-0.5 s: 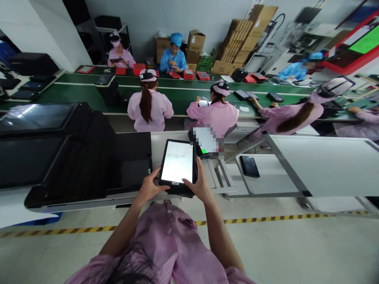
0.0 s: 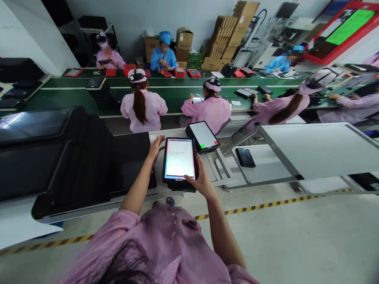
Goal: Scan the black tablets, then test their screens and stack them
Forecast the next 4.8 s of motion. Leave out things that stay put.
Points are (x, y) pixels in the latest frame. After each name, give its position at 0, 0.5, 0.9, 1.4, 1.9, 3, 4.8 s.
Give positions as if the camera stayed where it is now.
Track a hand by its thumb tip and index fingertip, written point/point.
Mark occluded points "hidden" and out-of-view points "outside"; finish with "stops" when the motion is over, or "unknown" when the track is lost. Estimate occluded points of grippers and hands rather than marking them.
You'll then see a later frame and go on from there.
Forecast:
left hand: (159, 135)/(164, 135) (166, 130)/(171, 140) (166, 130)/(173, 139) (168, 130)/(172, 138) (164, 133)/(171, 140) (168, 157)/(169, 159) (166, 160)/(166, 158)
right hand: (185, 175)/(198, 154) (182, 182)/(199, 159) (179, 181)/(194, 159) (176, 175)/(184, 155) (182, 187)/(199, 163) (190, 162)/(187, 156) (191, 159)/(188, 154)

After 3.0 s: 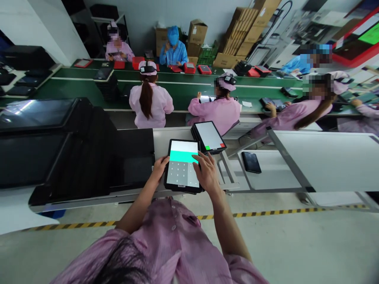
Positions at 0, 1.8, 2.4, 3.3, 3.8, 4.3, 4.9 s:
left hand: (170, 156)/(171, 158) (168, 159)/(168, 157) (173, 146)/(173, 146) stops
right hand: (193, 163)/(190, 157) (194, 160)/(191, 155) (197, 159)/(202, 148) stops

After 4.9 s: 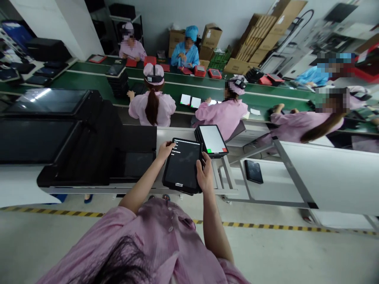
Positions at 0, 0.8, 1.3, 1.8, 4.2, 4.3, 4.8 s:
black tablet: (183, 164) (182, 165) (186, 164) (217, 157) (215, 138) (215, 138) (219, 137)
left hand: (175, 143)/(173, 143) (174, 149)/(174, 150) (180, 146)/(179, 149) (199, 146)/(196, 142) (191, 131)/(189, 133) (198, 131)/(195, 134) (208, 139)/(207, 140)

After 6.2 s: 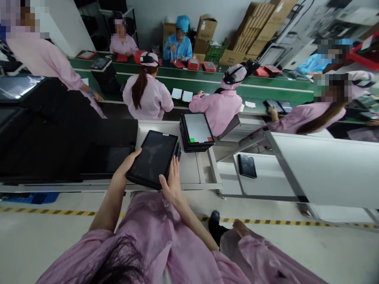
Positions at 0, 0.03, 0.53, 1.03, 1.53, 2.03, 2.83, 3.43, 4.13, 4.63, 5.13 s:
black tablet: (152, 159) (152, 159) (146, 160) (128, 155) (153, 155) (157, 153) (162, 160) (163, 160) (159, 161) stops
left hand: (142, 149)/(147, 154) (142, 149)/(147, 154) (133, 150)/(136, 154) (110, 155)/(119, 154) (121, 158)/(124, 155) (131, 163)/(132, 160) (161, 194)/(161, 203) (147, 154)/(150, 156) (141, 155)/(145, 157) (140, 159)/(145, 157) (140, 158)/(144, 158)
right hand: (160, 174)/(173, 157) (159, 175)/(173, 157) (148, 179)/(166, 157) (136, 185)/(151, 160) (181, 149)/(181, 137) (184, 163)/(181, 150) (179, 139)/(180, 133) (182, 160)/(189, 148) (163, 163)/(179, 148) (178, 164)/(184, 151) (173, 165)/(179, 152)

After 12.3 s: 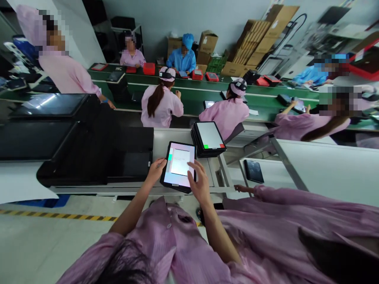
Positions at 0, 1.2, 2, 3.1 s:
left hand: (166, 161)/(168, 160) (170, 186)/(166, 170) (167, 161)/(167, 159) (164, 162)/(167, 161)
right hand: (188, 171)/(188, 162) (198, 143)/(190, 144) (191, 163)/(187, 160) (188, 164)/(186, 159)

